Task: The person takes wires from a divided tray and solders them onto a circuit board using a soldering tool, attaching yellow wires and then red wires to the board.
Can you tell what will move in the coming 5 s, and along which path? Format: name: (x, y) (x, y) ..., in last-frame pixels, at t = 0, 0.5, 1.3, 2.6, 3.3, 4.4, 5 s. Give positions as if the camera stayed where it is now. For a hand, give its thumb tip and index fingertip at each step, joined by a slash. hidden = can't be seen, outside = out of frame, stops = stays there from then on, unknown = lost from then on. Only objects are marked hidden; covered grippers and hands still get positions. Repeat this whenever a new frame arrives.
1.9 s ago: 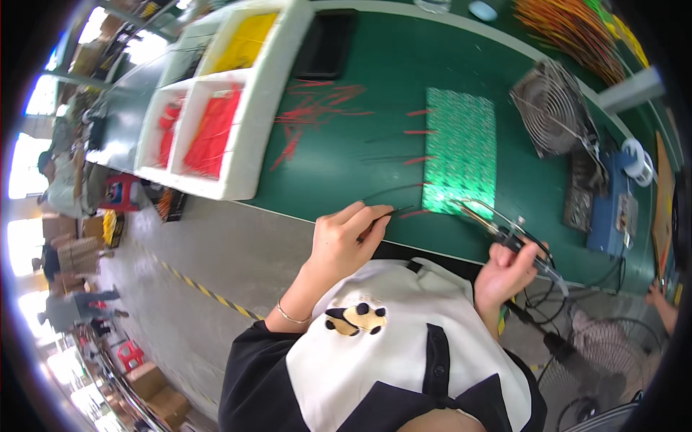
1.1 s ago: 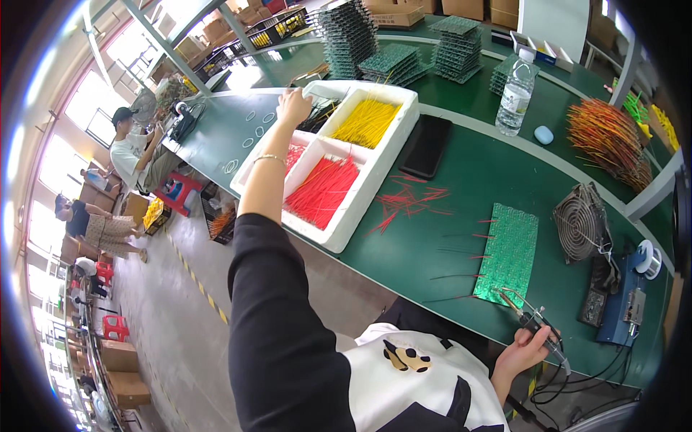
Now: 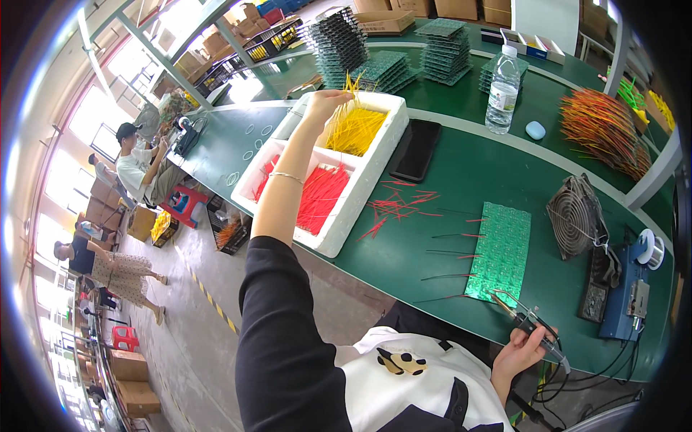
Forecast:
soldering iron with solder feed tube: (526, 322) (526, 318) (528, 324) (560, 295) (536, 281) (529, 281) (564, 286)
small bunch of yellow wires: (348, 95) (320, 92) (387, 95) (467, 231) (469, 277) (465, 301) (460, 255)
left hand: (348, 97)/(348, 97) (325, 85)/(330, 89) (392, 106)/(387, 111) (476, 243)/(479, 240) (476, 284)/(492, 277) (473, 288)/(490, 282) (467, 249)/(476, 242)
right hand: (544, 328)/(537, 327) (543, 325)/(538, 326) (543, 328)/(540, 327) (569, 305)/(568, 299) (515, 296)/(544, 287) (519, 295)/(535, 290) (565, 298)/(570, 286)

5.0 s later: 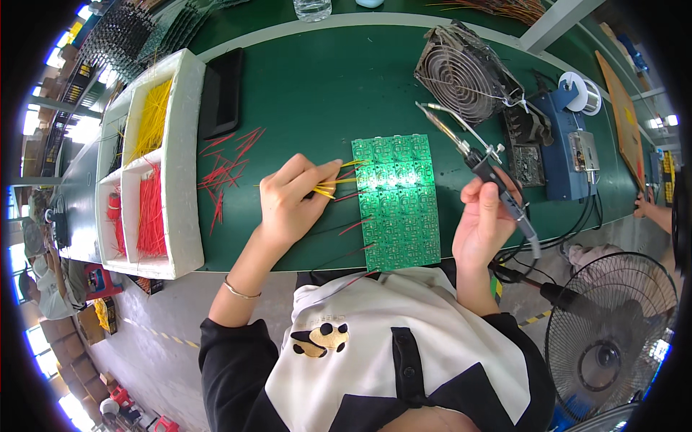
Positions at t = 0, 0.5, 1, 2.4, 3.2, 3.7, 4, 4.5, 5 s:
soldering iron with solder feed tube: (483, 170) (450, 188) (439, 188) hidden (437, 191) stops
small bunch of yellow wires: (323, 188) (330, 191) (331, 195) hidden (333, 197) stops
right hand: (491, 186)/(492, 166) (461, 200)/(464, 185) (445, 200)/(456, 185) unknown

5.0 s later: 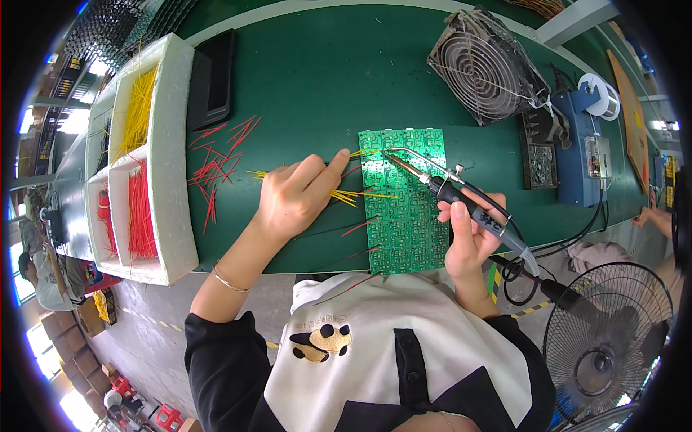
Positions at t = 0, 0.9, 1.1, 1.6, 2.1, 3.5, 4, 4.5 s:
soldering iron with solder feed tube: (449, 192) (485, 192) (483, 194) (457, 214) (460, 212) hidden (453, 211) (455, 213)
small bunch of yellow wires: (337, 194) (260, 191) (249, 190) (339, 192) (330, 188) stops
left hand: (331, 175)/(344, 153) (262, 183)/(265, 166) (253, 191)/(250, 181) (348, 193)/(352, 186) (345, 189)/(346, 180) stops
right hand: (453, 206)/(463, 189) (493, 210)/(501, 193) (489, 213)/(498, 196) (467, 224)/(475, 207) (478, 223)/(476, 210) unknown

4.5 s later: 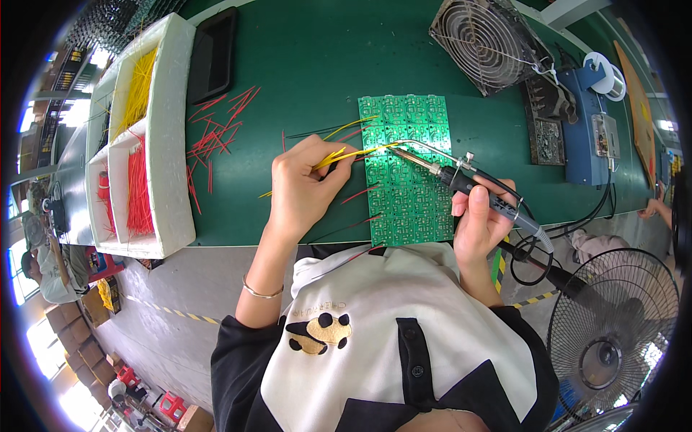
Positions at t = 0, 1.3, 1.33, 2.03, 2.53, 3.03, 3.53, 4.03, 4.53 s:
soldering iron with solder feed tube: (460, 181) (464, 183) (463, 183) (471, 211) (467, 209) (462, 213) (463, 216) (460, 216) (457, 216)
small bunch of yellow wires: (329, 160) (323, 141) (318, 144) (328, 202) (348, 193) (338, 180) (339, 185) stops
left hand: (345, 159)/(348, 148) (325, 150)/(330, 144) (319, 148)/(326, 142) (338, 193)/(340, 185) (345, 187)/(353, 177) (351, 183)/(348, 180) (361, 181)/(357, 176) (356, 184)/(354, 177) (356, 184)/(354, 179)
right hand: (474, 191)/(477, 178) (481, 193)/(484, 180) (480, 193)/(483, 180) (488, 219)/(489, 208) (483, 217)/(486, 205) (476, 221)/(482, 211) (482, 224)/(483, 217) unknown

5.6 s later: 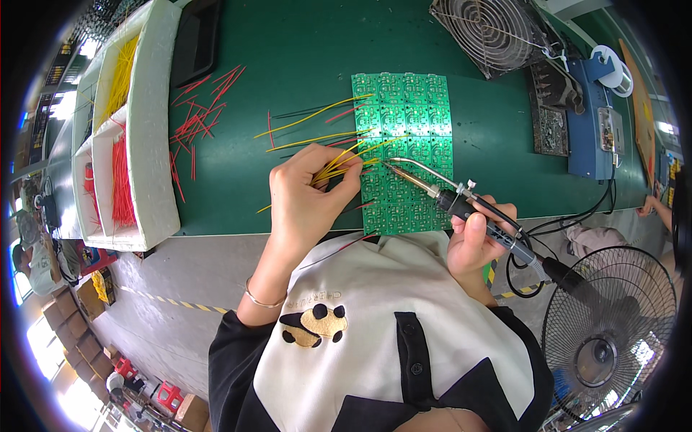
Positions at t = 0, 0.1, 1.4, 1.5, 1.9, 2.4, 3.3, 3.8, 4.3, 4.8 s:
soldering iron with solder feed tube: (456, 206) (458, 206) (457, 203) (457, 203) (468, 206) (478, 215) (476, 156) (446, 190) (440, 191) (440, 190)
small bunch of yellow wires: (330, 171) (329, 171) (330, 172) (330, 172) (330, 172) (263, 165) (301, 164) (307, 159) stops
right hand: (476, 215)/(479, 207) (478, 215)/(480, 206) (475, 213)/(481, 203) (476, 213)/(482, 203) (490, 213)/(487, 207) (497, 226)/(494, 214) (483, 179)/(493, 164) (464, 199)/(467, 185) stops

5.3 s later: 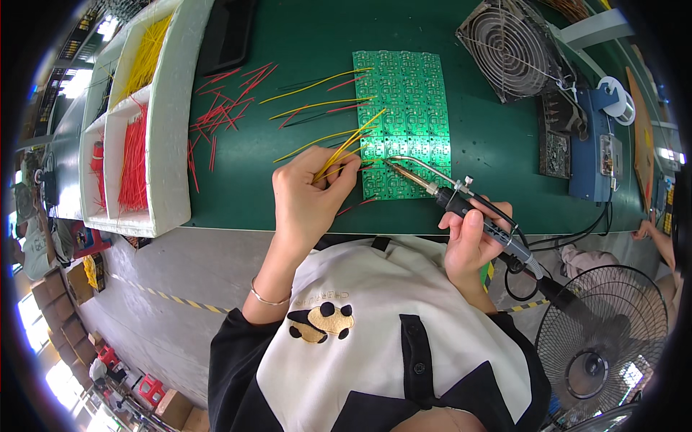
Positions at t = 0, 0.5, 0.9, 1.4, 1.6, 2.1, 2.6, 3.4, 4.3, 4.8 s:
soldering iron with solder feed tube: (454, 203) (456, 203) (454, 203) (456, 202) (461, 203) (457, 201) (456, 201) (459, 228) stops
small bunch of yellow wires: (331, 163) (330, 163) (330, 164) (331, 163) (330, 163) (328, 161) (320, 177) (342, 197) stops
left hand: (351, 165)/(346, 163) (349, 164)/(346, 161) (352, 164)/(346, 164) (351, 165)/(345, 164) (349, 164)/(345, 162) (345, 162)/(344, 156) (315, 181)/(313, 173) (350, 196)/(354, 186) stops
right hand: (475, 215)/(474, 199) (475, 216)/(475, 199) (472, 213)/(474, 200) (476, 212)/(475, 200) (482, 212)/(479, 202) (478, 212)/(475, 200) (477, 211)/(476, 197) (479, 236)/(477, 229) stops

